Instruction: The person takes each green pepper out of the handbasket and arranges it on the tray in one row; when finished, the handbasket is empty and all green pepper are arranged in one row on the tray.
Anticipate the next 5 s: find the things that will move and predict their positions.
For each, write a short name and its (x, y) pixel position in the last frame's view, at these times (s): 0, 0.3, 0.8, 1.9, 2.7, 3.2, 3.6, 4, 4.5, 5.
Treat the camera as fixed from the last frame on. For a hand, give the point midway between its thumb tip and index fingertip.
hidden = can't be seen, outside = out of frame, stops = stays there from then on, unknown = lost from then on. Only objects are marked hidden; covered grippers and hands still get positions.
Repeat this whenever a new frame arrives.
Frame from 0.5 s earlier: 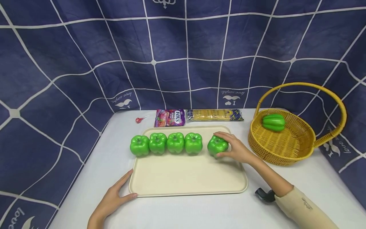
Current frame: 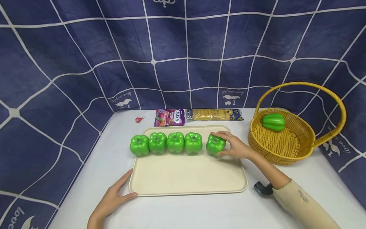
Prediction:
green bell pepper: (273, 122) (273, 122) (273, 122) (273, 122) (274, 121) (273, 122) (270, 123) (270, 124) (275, 127) (262, 129)
right hand: (213, 145) (212, 144) (210, 143) (272, 118) (279, 118) (279, 118) (278, 122) (277, 122) (279, 125) (263, 129)

